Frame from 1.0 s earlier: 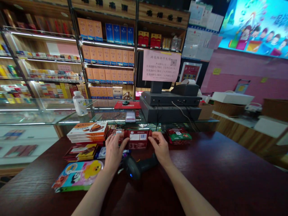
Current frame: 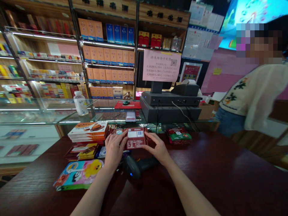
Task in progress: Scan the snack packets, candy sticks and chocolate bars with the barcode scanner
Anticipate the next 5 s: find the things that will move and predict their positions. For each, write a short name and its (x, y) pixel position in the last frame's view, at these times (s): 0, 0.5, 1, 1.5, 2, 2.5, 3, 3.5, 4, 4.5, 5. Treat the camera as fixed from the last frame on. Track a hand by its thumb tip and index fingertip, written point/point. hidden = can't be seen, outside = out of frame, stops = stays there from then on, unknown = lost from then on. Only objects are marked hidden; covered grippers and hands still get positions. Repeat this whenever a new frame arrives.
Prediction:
green and maroon chocolate bar: (135, 138) (136, 136) (135, 136) (133, 138) (128, 136) (126, 135) stops
black handheld barcode scanner: (137, 166) (137, 166) (137, 166) (137, 166) (137, 166) (137, 166) (137, 166) (137, 164) (147, 145) stops
left hand: (126, 138)/(128, 131) (129, 146)/(128, 128) (128, 144)/(126, 126) (126, 146)/(127, 128) (122, 145)/(124, 127) (120, 144)/(122, 127) stops
right hand: (143, 146)/(144, 132) (145, 146)/(145, 130) (144, 146)/(144, 130) (144, 147)/(143, 131) (147, 144)/(144, 131) (147, 165)/(144, 144) (149, 171)/(139, 151) (148, 169)/(138, 155) (151, 153)/(147, 140) (150, 154)/(147, 141) (150, 155)/(147, 144)

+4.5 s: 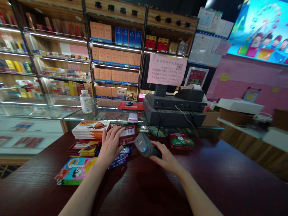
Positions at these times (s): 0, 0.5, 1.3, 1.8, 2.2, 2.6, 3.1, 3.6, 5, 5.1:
green and maroon chocolate bar: (126, 136) (126, 135) (126, 135) (130, 136) (136, 139) (138, 139) (139, 138) (139, 139) (144, 142) (143, 142)
black handheld barcode scanner: (147, 147) (147, 148) (138, 167) stops
left hand: (119, 144)/(125, 128) (119, 144)/(124, 129) (120, 143)/(123, 128) (122, 143)/(127, 128) (126, 146)/(134, 132) (129, 144)/(131, 128) (130, 144)/(130, 131) (128, 139)/(128, 136) (130, 141)/(129, 140) (129, 141)/(129, 140)
right hand: (151, 157)/(148, 144) (151, 157)/(148, 146) (146, 180)/(139, 160) (149, 149)/(146, 142) (146, 143)/(146, 137) (148, 145)/(148, 143) (148, 143)/(148, 141) (149, 143)/(148, 140) (154, 142)/(152, 140) (154, 142)/(152, 140)

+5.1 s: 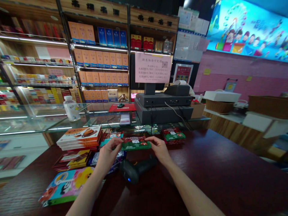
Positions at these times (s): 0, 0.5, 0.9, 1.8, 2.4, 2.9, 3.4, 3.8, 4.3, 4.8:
green and maroon chocolate bar: (136, 143) (135, 143) (134, 141) (143, 134) (164, 130) (171, 131) (171, 132) (171, 133) (172, 132) (174, 131)
left hand: (121, 145)/(122, 143) (123, 144)/(122, 142) (123, 144)/(122, 141) (138, 139)/(135, 134) (160, 134)/(159, 129) (169, 134)/(167, 128) (170, 134)/(165, 128) (169, 134)/(164, 127) (162, 134)/(160, 128) (144, 137)/(147, 133)
right hand: (147, 142)/(145, 140) (147, 141)/(144, 138) (146, 146)/(144, 134) (156, 138)/(152, 128) (177, 133)/(173, 126) (183, 133)/(177, 127) (183, 132)/(176, 128) (183, 132)/(177, 129) (186, 132)/(179, 128) (166, 134)/(160, 132)

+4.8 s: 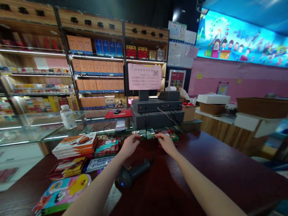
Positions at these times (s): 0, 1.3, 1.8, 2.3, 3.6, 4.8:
teal and maroon chocolate bar: (108, 145) (108, 145) (115, 145) (116, 145) (127, 139) (127, 140)
left hand: (138, 142)/(141, 138) (97, 149)/(100, 147) (106, 147)/(105, 144) (106, 147)/(105, 144) (117, 145)/(118, 143) (114, 146)/(118, 141)
right hand: (159, 138)/(154, 136) (118, 147)/(113, 149) (126, 147)/(121, 147) (127, 148)/(121, 147) (140, 146)/(135, 138) (139, 148)/(136, 139)

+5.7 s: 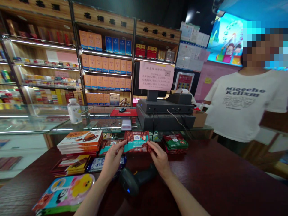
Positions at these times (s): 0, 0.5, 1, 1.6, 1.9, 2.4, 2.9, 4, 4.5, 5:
teal and maroon chocolate bar: (137, 142) (138, 143) (138, 145) (137, 146) (137, 146) (137, 147) (136, 146) (134, 145) (132, 147) (132, 148)
left hand: (122, 147)/(126, 140) (125, 151)/(129, 143) (124, 151)/(129, 148) (124, 148)/(127, 147) (125, 147)/(124, 146) (126, 147)/(123, 142) (128, 148)/(128, 138) (127, 154)/(125, 136) (124, 156)/(126, 136) (123, 156)/(128, 138)
right hand: (152, 149)/(146, 141) (153, 149)/(148, 143) (153, 150)/(148, 147) (152, 148)/(149, 147) (151, 148)/(149, 148) (149, 148)/(148, 146) (146, 150)/(145, 140) (143, 155)/(144, 139) (142, 157)/(142, 141) (142, 157)/(141, 141)

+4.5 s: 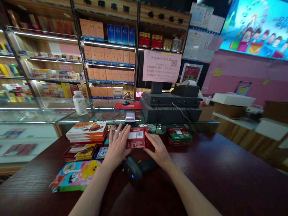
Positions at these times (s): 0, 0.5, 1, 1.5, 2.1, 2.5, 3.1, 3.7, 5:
teal and maroon chocolate bar: (136, 137) (136, 138) (128, 135) (124, 136) (119, 138) (118, 139) (118, 137) (119, 136) (123, 136)
black handheld barcode scanner: (138, 168) (138, 168) (138, 168) (138, 168) (138, 168) (137, 167) (145, 146) (143, 149) (138, 164)
left hand: (128, 146)/(130, 127) (128, 145)/(132, 129) (122, 142)/(125, 126) (117, 143)/(121, 127) (111, 145)/(116, 128) (110, 145)/(116, 129) (111, 144)/(115, 127) (110, 145)/(114, 127) (114, 144)/(116, 127)
right hand: (145, 147)/(145, 132) (146, 147)/(145, 132) (150, 144)/(147, 133) (149, 146)/(145, 139) (150, 175)/(141, 150) (148, 173)/(136, 157) (149, 154)/(146, 143) (147, 157)/(145, 147) (145, 175)/(138, 156)

